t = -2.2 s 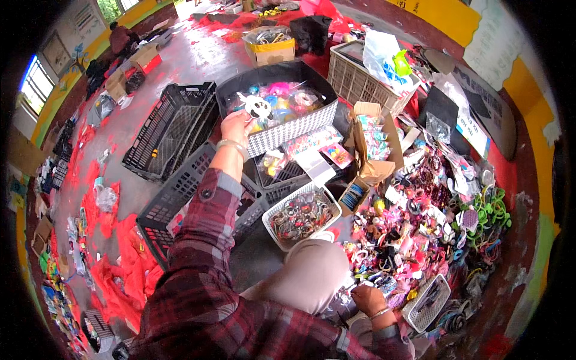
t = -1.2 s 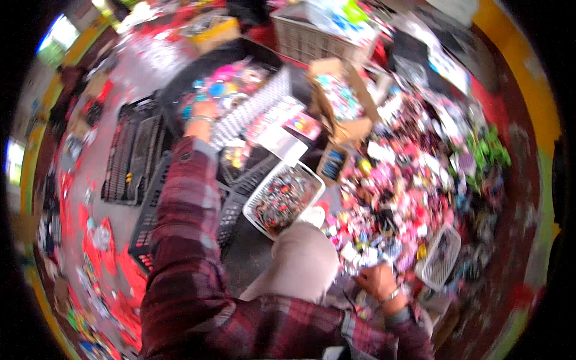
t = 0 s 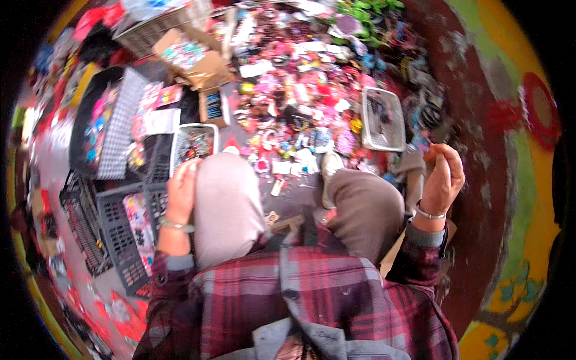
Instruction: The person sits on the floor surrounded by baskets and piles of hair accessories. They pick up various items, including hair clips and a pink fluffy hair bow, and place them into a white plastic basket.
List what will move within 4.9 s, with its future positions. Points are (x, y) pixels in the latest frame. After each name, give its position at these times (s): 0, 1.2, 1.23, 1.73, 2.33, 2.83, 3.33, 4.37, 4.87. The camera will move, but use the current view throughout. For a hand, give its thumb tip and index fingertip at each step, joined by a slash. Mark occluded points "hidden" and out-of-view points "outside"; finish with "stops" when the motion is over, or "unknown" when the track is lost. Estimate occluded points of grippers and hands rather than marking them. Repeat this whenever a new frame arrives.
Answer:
round white hair accessory on card: (306, 160) (306, 160) (306, 160) (306, 160) (304, 163) (302, 154) (298, 137) (231, 124) (278, 113)
left hand: (193, 165)/(200, 162) (285, 207)/(284, 198) (285, 205)/(284, 196) (280, 210)/(278, 200) (282, 215)/(278, 204) (283, 218)/(280, 206) (284, 219)/(281, 208) (227, 129)/(229, 121) (222, 134)/(225, 128)
right hand: (441, 154)/(436, 151) (341, 104)/(341, 108) (336, 108)/(336, 109) (312, 141)/(309, 138) (310, 171)/(317, 169) (307, 162)/(309, 162) (305, 144)/(306, 142) (255, 119)/(249, 113) (288, 115)/(286, 114)

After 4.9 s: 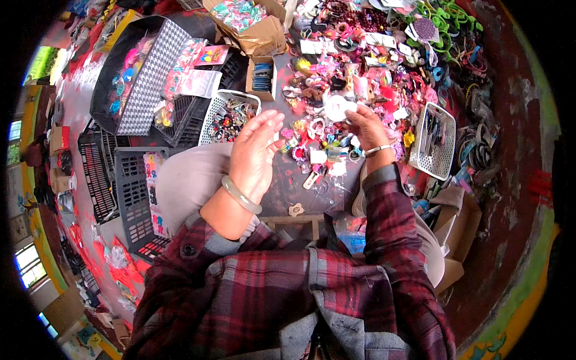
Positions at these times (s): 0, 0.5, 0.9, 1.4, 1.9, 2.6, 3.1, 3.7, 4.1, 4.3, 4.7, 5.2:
small white card in clear packet: (318, 157) (318, 157) (325, 144) (335, 126) (305, 111) (298, 113) (302, 113) (318, 134) (308, 120) (310, 115) (390, 149) hidden
left hand: (268, 122)/(273, 114) (276, 131)/(285, 123) (276, 137)/(285, 130) (287, 142)/(296, 136) (288, 126)/(288, 117) (280, 121)/(286, 116) (285, 123)/(288, 111) (293, 141)/(287, 111) (289, 138)/(291, 115) (287, 138)/(294, 114) (288, 140)/(299, 127) (276, 141)/(288, 133)
right hand: (347, 112)/(344, 110) (342, 149)/(342, 148) (315, 156)/(316, 152) (342, 131)/(342, 133) (320, 111)/(318, 110) (315, 112)/(313, 112) (318, 118)/(315, 111) (325, 121)/(318, 113) (332, 116)/(316, 118) (321, 116)/(319, 121) (388, 151)/(385, 151) (347, 152)/(346, 151)

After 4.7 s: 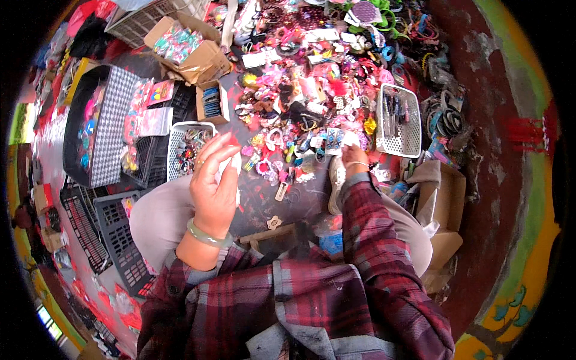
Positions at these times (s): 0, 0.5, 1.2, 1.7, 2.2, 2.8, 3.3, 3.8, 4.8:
blue striped hair clip packet: hidden hidden (313, 136) (300, 120) (310, 109) (301, 107) (301, 107) (301, 107) hidden
yellow-green hair clip packet: hidden hidden hidden hidden hidden hidden (250, 167) (261, 168) (319, 101)
left hand: (229, 166)/(235, 151) (218, 170)/(225, 160) (231, 173)/(240, 166) (235, 174)/(243, 168) (228, 173)/(237, 164) (210, 167)/(213, 157) (196, 170)/(199, 158) (208, 174)/(213, 163) (226, 178)/(233, 169)
right hand: (351, 141)/(347, 142) (309, 154)/(309, 153) (321, 129)/(321, 125) (313, 117)/(312, 115) (319, 118)/(307, 118) (287, 147)/(291, 146) (254, 166)/(253, 163) (265, 165)/(266, 161) (321, 104)/(323, 99)

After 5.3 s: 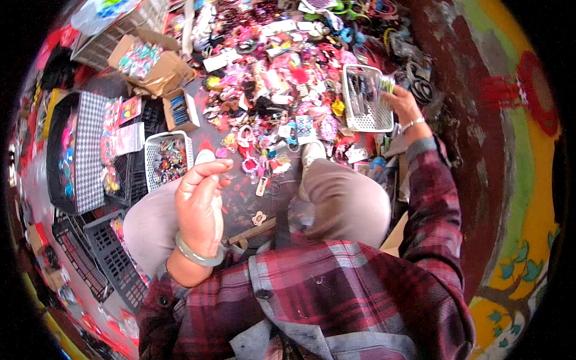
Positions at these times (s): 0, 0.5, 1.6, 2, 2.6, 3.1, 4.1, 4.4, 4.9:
card of blue diamond-patterned hair clips: (305, 128) (305, 128) (305, 128) (305, 128) (305, 128) (305, 128) (313, 117) (322, 111) (309, 105)
yellow-green hair clip packet: (387, 85) (372, 159) hidden hidden hidden hidden hidden hidden hidden
red scrunchie: hidden (340, 175) (340, 175) (337, 175) (340, 168) (364, 147) stops
white accessory card packet: (356, 154) (356, 154) (356, 154) (356, 154) (356, 154) (344, 155) hidden hidden hidden
left hand: (215, 174)/(221, 166) (211, 168)/(217, 161) (198, 155)/(203, 148) (199, 157)/(205, 150) (204, 158)/(210, 151) (208, 159)/(214, 153) (175, 127)/(188, 118) (187, 127)/(200, 120) (201, 124)/(216, 118)
right hand: (382, 94)/(380, 90) (368, 159)/(366, 159) (365, 155)/(375, 159) (344, 172)/(346, 169) (344, 168)/(345, 168) (345, 155)/(341, 156) (312, 123)/(311, 119) (325, 117)/(317, 111) (318, 111)/(310, 105)

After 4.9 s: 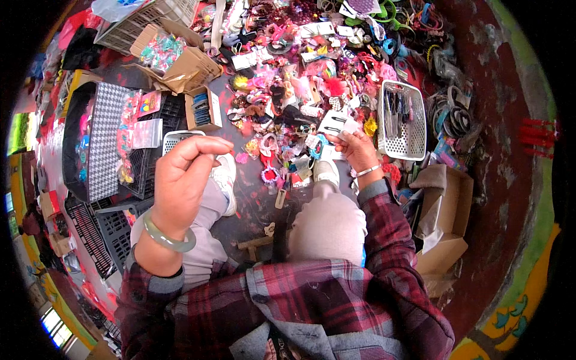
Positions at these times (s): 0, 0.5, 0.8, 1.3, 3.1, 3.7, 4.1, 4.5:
card of blue diamond-patterned hair clips: (337, 125) (211, 175) (123, 276) (83, 312) (92, 291) hidden outside (353, 327)
left hand: (208, 154)/(224, 149) (260, 143)/(270, 121) (248, 139)/(266, 120) (223, 136)/(255, 111) (233, 132)/(230, 80) (237, 158)/(232, 162) (247, 164)/(245, 160) (256, 184)/(256, 159)
right hand: (346, 133)/(339, 124) (320, 115)/(291, 116) (312, 129)/(287, 123) (274, 142)/(276, 121) (301, 121)/(307, 105) (320, 155)/(318, 116) (314, 159)/(299, 149) (324, 206)/(324, 193)

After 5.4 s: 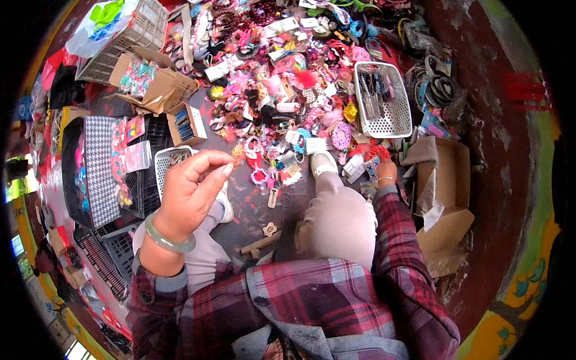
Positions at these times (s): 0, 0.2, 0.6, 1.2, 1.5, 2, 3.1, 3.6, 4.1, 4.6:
pink fluffy hair bow: (331, 120) (331, 120) (325, 112) (330, 106) (284, 117) (97, 198) (172, 287) (232, 346) (316, 273) (313, 250)
left hand: (225, 171)/(231, 166) (221, 174)/(226, 168) (212, 178)/(217, 170) (232, 172)/(236, 166) (253, 145)/(256, 121) (191, 123)/(204, 87) (213, 156)/(240, 151) (218, 203)/(243, 173) (268, 193)/(282, 167) (265, 187)/(274, 157)
right hand: (377, 161)/(377, 162) (351, 145)/(350, 142) (331, 120)/(331, 116) (357, 112)/(349, 107) (347, 105)/(330, 94) (239, 99)/(234, 96) (253, 188)/(245, 157) (297, 217)/(281, 166) (395, 203)/(389, 175) (420, 212)/(424, 215)

